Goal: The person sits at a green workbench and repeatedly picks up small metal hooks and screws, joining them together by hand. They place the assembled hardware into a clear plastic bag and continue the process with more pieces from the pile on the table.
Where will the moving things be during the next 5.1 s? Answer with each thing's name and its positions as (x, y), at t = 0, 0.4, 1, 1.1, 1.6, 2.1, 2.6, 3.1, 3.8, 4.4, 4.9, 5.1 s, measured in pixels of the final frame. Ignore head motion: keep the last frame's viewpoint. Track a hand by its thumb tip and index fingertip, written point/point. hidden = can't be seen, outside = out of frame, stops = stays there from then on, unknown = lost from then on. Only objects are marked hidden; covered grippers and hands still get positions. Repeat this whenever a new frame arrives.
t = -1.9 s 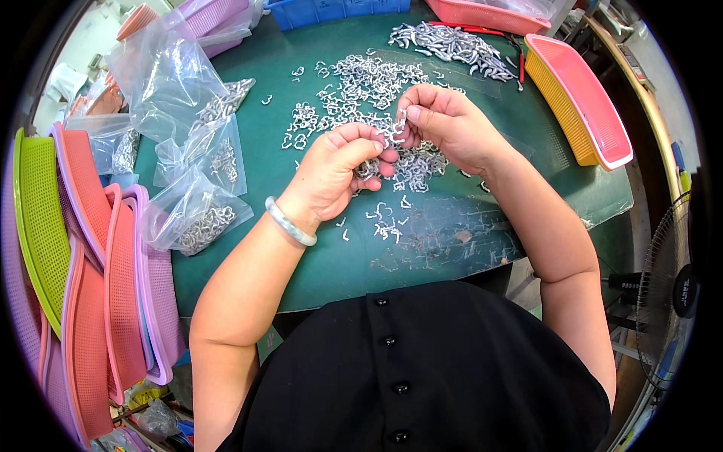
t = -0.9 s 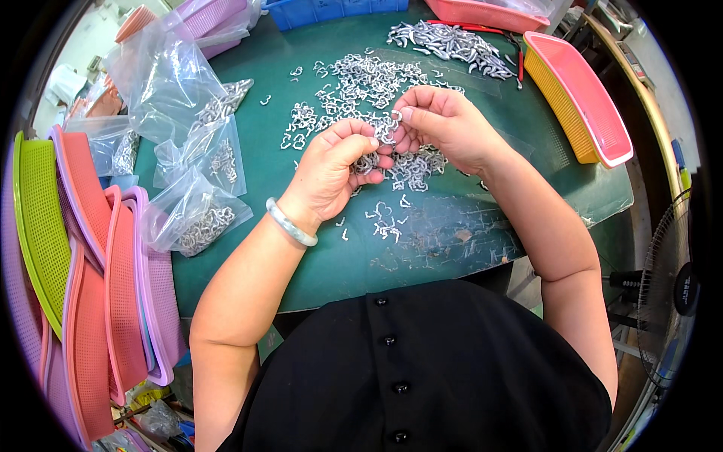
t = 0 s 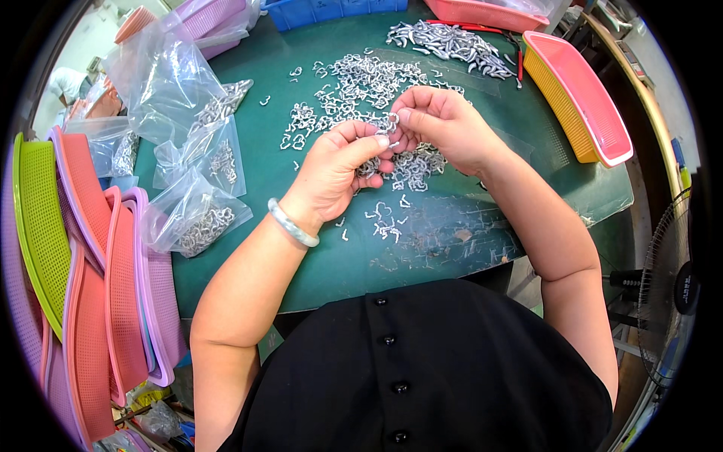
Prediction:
clear plastic bag of metal hooks: (197, 216) (197, 216) (197, 216) (197, 216) (197, 216) (197, 216) (197, 216) (197, 216) (197, 216) (197, 216) (203, 214) (214, 203)
bunch of small silver hooks: (372, 163) (370, 162) (367, 159) (367, 158) (368, 159) (371, 162) (368, 162) (368, 163) (371, 155) (306, 161) (174, 183) hidden
left hand: (381, 140)/(380, 136) (382, 140)/(377, 140) (375, 137)/(371, 135) (373, 137)/(371, 134) (374, 139)/(372, 135) (380, 137)/(382, 131) (376, 138)/(380, 135) (376, 140)/(380, 136) (369, 131)/(378, 135) (300, 127)/(304, 129) (171, 159)/(170, 160) (192, 181)/(188, 181)
right hand: (400, 115)/(393, 118) (399, 118)/(390, 120) (399, 118)/(391, 121) (400, 118)/(391, 120) (399, 117)/(394, 123) (398, 121)/(393, 129) (396, 122)/(389, 131) (401, 127)/(387, 128) (398, 133)/(388, 128) (400, 157)/(380, 146) (217, 204)/(188, 196) (214, 202)/(187, 204)

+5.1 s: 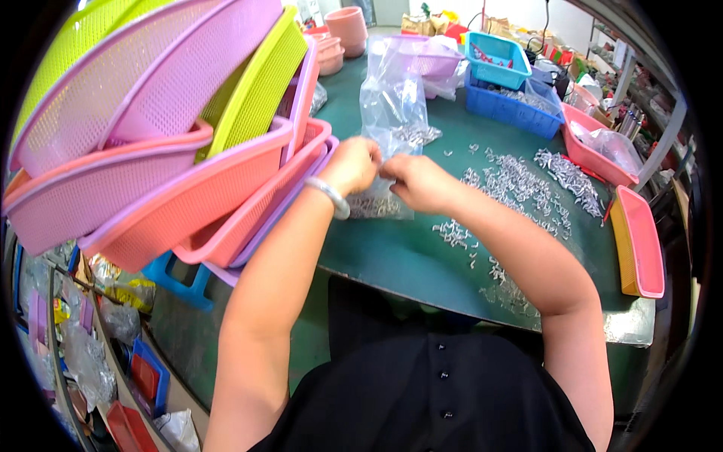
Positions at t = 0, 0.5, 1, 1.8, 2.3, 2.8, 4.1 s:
left hand: (377, 168)/(374, 166) (359, 161)/(359, 150) (469, 282)/(494, 275) (471, 254)/(474, 249) (486, 286)/(507, 273) (492, 282)/(514, 270) (507, 217)/(507, 215)
right hand: (397, 191)/(378, 178) (461, 182)/(451, 171) (505, 264)/(501, 253) (525, 243)/(524, 239) (540, 223)/(536, 220) (541, 224)/(537, 225) (527, 241)/(531, 240)

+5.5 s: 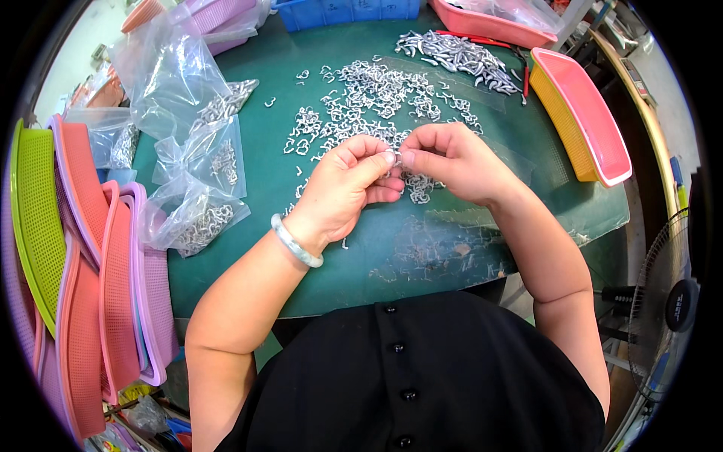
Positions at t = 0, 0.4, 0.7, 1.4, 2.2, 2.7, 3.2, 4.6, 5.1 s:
handful of small silver hooks: (390, 169) (380, 169) (358, 164) (364, 168) (370, 173) (373, 170) (355, 169) (365, 179) (361, 169)
left hand: (388, 154)/(394, 154) (377, 150)/(382, 148) (356, 143)/(355, 150) (390, 155)/(392, 153) (374, 151)/(383, 147) (368, 146)/(385, 145) (362, 140)/(370, 144) (378, 159)/(384, 155) (360, 158)/(373, 146)
right hand: (405, 157)/(401, 164) (409, 147)/(396, 147) (416, 167)/(415, 156) (407, 152)/(403, 152) (401, 156)/(390, 130) (403, 152)/(394, 125) (411, 158)/(393, 131) (405, 155)/(388, 119) (403, 169)/(383, 143)

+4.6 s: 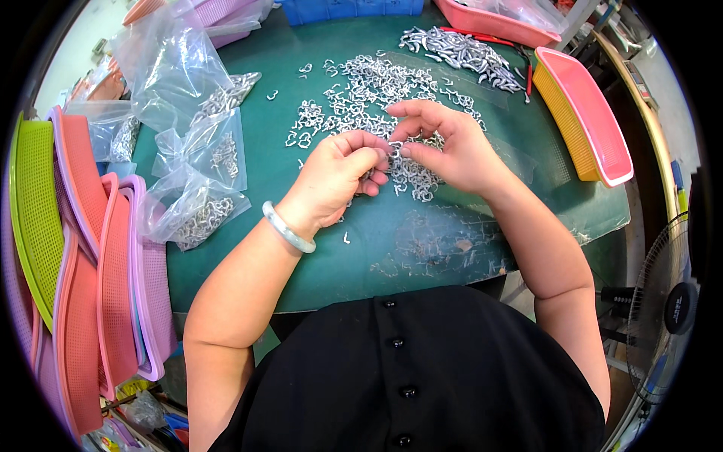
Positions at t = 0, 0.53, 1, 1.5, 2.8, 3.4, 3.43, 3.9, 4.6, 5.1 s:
left hand: (381, 153)/(388, 150) (363, 151)/(377, 140) (380, 152)/(387, 146) (388, 157)/(392, 156) (379, 149)/(383, 149) (375, 151)/(384, 144) (375, 150)/(385, 144) (383, 153)/(387, 153) (379, 151)/(383, 148) (361, 146)/(367, 141)
right hand: (408, 150)/(393, 113) (407, 163)/(387, 137) (404, 152)/(392, 120) (407, 150)/(393, 117) (405, 150)/(394, 127) (405, 147)/(396, 122) (405, 146)/(396, 122) (409, 151)/(393, 121) (407, 153)/(395, 119) (419, 165)/(398, 142)

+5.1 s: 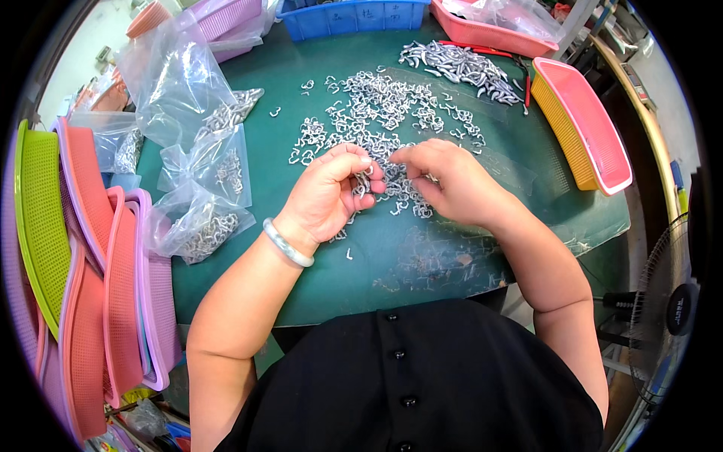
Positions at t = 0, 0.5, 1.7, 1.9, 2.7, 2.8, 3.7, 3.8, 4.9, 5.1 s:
handful of small silver hooks: (361, 182) (371, 198) stops
left hand: (362, 164)/(368, 159) (386, 173)/(392, 176) (383, 180)/(388, 176) (388, 184)/(392, 181) (388, 176)/(389, 176) (388, 175)/(390, 174) (383, 167)/(392, 171) (383, 167)/(393, 171) (388, 177)/(399, 175) (387, 172)/(394, 173)
right hand: (419, 182)/(399, 159) (410, 171)/(397, 144) (413, 181)/(394, 151) (409, 179)/(393, 144) (408, 175)/(395, 134) (409, 176)/(396, 131) (412, 170)/(406, 120) (411, 170)/(405, 121) (409, 155)/(405, 119) (408, 159)/(402, 123)

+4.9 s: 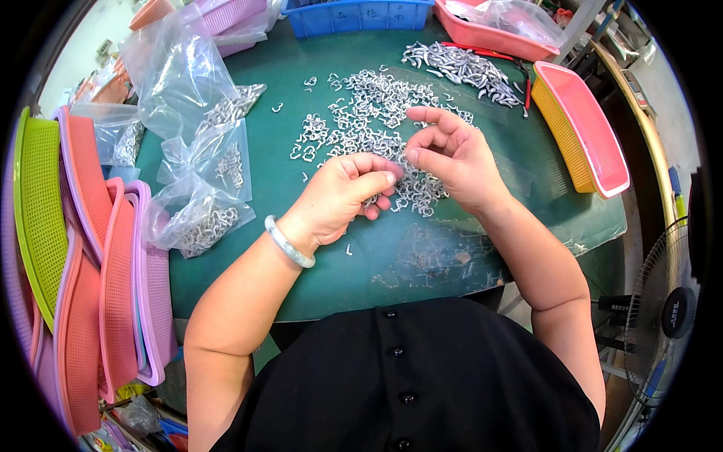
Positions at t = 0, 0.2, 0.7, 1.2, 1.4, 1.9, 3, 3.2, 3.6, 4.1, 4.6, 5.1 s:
handful of small silver hooks: (371, 200) (369, 198) (367, 194) (366, 191) (366, 188) (369, 185) (374, 195) (373, 193) (362, 181) (362, 186) (374, 205) (374, 201)
small silver hook: (407, 157) (400, 162) (396, 167) (394, 171) (393, 169) (393, 169) (400, 174) (400, 173) hidden hidden hidden hidden
left hand: (390, 174)/(400, 173) (389, 170)/(396, 171) (386, 165)/(390, 166) (382, 160)/(387, 162) (380, 161)/(386, 160) (373, 154)/(381, 161) (386, 169)/(391, 166) (385, 168)/(390, 165) (365, 157)/(377, 152) (372, 163)/(382, 162) (392, 182)/(403, 182) (387, 176)/(398, 181)
right hand: (412, 153)/(408, 118) (410, 158)/(405, 122) (409, 172)/(395, 131) (408, 174)/(398, 129) (410, 169)/(402, 122) (411, 168)/(407, 115) (416, 169)/(424, 93) (417, 167)/(423, 95) (417, 172)/(402, 122) (412, 167)/(405, 124) (411, 160)/(408, 119) (412, 159)/(408, 119)

